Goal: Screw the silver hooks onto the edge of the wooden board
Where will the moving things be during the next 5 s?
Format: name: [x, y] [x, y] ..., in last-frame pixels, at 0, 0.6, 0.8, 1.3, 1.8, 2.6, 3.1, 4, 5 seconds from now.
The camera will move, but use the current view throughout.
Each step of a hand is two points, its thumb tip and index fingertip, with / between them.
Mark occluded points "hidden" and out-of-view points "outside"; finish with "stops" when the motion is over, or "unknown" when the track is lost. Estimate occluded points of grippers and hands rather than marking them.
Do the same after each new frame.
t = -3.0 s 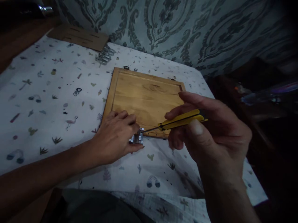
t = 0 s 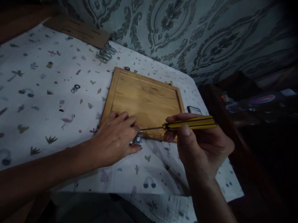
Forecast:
yellow and black screwdriver: [184, 125] [182, 122] [179, 119] [182, 116] [188, 119] [190, 117] [191, 114] [188, 117] [185, 115]
left hand: [139, 146]/[133, 135] [139, 145]/[133, 134] [138, 145]/[133, 135] [136, 143]/[134, 135] [138, 144]/[136, 133] [139, 143]/[137, 131] [139, 143]/[137, 132] [139, 143]/[137, 133] [139, 143]/[140, 131]
right hand: [177, 123]/[176, 118] [168, 124]/[179, 114] [177, 121]/[176, 105] [183, 119]/[170, 104] [178, 128]/[177, 118] [179, 123]/[177, 119] [188, 118]/[182, 118] [184, 124]/[171, 112] [182, 126]/[173, 115]

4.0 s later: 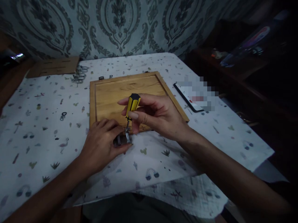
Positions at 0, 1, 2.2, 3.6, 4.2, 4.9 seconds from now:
yellow and black screwdriver: [132, 108] [129, 107] [128, 111] [136, 109] [131, 111] [132, 116]
left hand: [128, 141]/[125, 133] [129, 142]/[127, 131] [128, 141]/[127, 128] [129, 141]/[127, 130] [124, 131]/[121, 114] [138, 111]/[149, 104]
right hand: [126, 116]/[121, 109] [123, 119]/[125, 111] [121, 126]/[130, 117] [127, 122]/[132, 117] [126, 124]/[131, 122] [131, 131]/[129, 123]

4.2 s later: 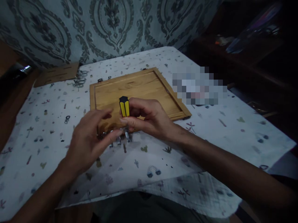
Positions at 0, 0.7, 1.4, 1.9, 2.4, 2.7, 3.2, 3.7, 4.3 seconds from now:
yellow and black screwdriver: [125, 110] [125, 114] [125, 113] [116, 110] [116, 111] [119, 111] [121, 112] [120, 110] [120, 107]
left hand: [121, 129]/[117, 113] [129, 109]/[137, 101] [129, 113]/[132, 102] [112, 107]/[118, 92] [115, 113]/[118, 101] [117, 114]/[123, 101] [121, 113]/[126, 104] [121, 110]/[130, 93] [124, 109]/[124, 95]
right hand: [119, 123]/[126, 120] [127, 129]/[125, 121] [134, 131]/[132, 129] stops

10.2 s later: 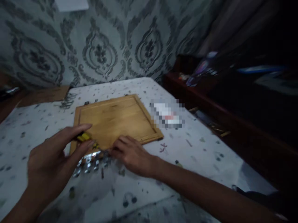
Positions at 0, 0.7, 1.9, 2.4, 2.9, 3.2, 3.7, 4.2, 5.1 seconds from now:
yellow and black screwdriver: hidden [90, 140] [90, 141] [85, 139] [81, 138] [85, 139] [86, 140] stops

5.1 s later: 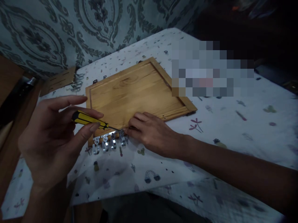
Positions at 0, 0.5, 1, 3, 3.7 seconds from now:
left hand: [99, 124]/[84, 97] [100, 121]/[90, 103] unknown

